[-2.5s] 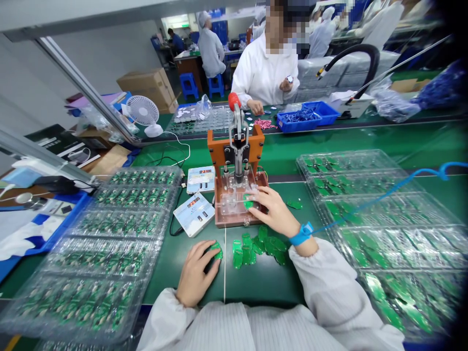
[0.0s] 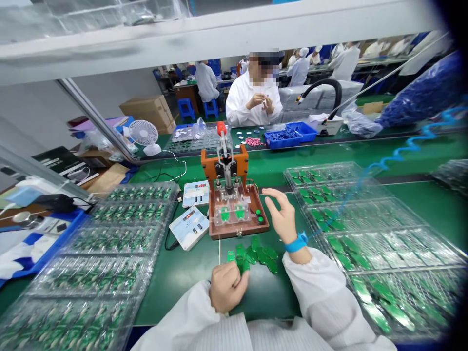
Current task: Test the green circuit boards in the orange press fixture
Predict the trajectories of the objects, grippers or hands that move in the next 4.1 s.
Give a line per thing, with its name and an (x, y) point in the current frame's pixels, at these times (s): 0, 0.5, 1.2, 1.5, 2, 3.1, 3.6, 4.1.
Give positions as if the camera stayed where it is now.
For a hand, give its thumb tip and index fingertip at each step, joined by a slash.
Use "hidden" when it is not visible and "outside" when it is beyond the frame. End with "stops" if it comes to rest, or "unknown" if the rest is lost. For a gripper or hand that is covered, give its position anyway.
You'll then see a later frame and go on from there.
red-handled press lever: (222, 129) (222, 129) (225, 180) (227, 179) (227, 183) (233, 167) (218, 121) (220, 120)
left hand: (245, 271)/(233, 289) (228, 257)/(217, 273) (231, 259)/(220, 273) (231, 255)/(220, 270) (230, 253)/(220, 268) (237, 170)/(243, 154) (224, 98)/(221, 104) unknown
right hand: (267, 199)/(263, 195) (237, 126)/(237, 116) (232, 191)/(210, 174) (237, 201)/(219, 191) (235, 205)/(222, 195) (335, 153)/(333, 147) (314, 157)/(307, 153) (322, 154)/(315, 151)

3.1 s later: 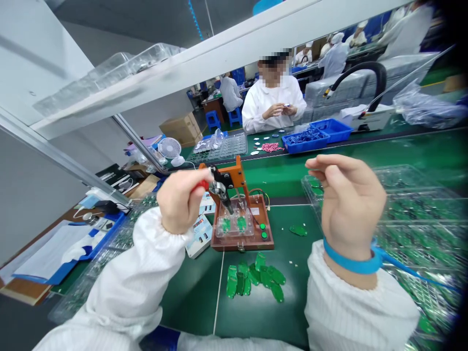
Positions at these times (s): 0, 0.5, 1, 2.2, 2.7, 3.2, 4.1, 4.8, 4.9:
red-handled press lever: (203, 185) (201, 139) (205, 138) (205, 138) (205, 138) (173, 196) (209, 198) (213, 204) (213, 204)
left hand: (205, 189)/(214, 172) (202, 118)/(208, 122) unknown
right hand: (325, 167)/(321, 160) (302, 170)/(295, 166) (313, 167)/(305, 164) (284, 174)/(277, 171) (216, 129)/(216, 127) (194, 198)/(164, 178) (219, 223)/(194, 214) (274, 182)/(270, 171) (275, 181)/(271, 170)

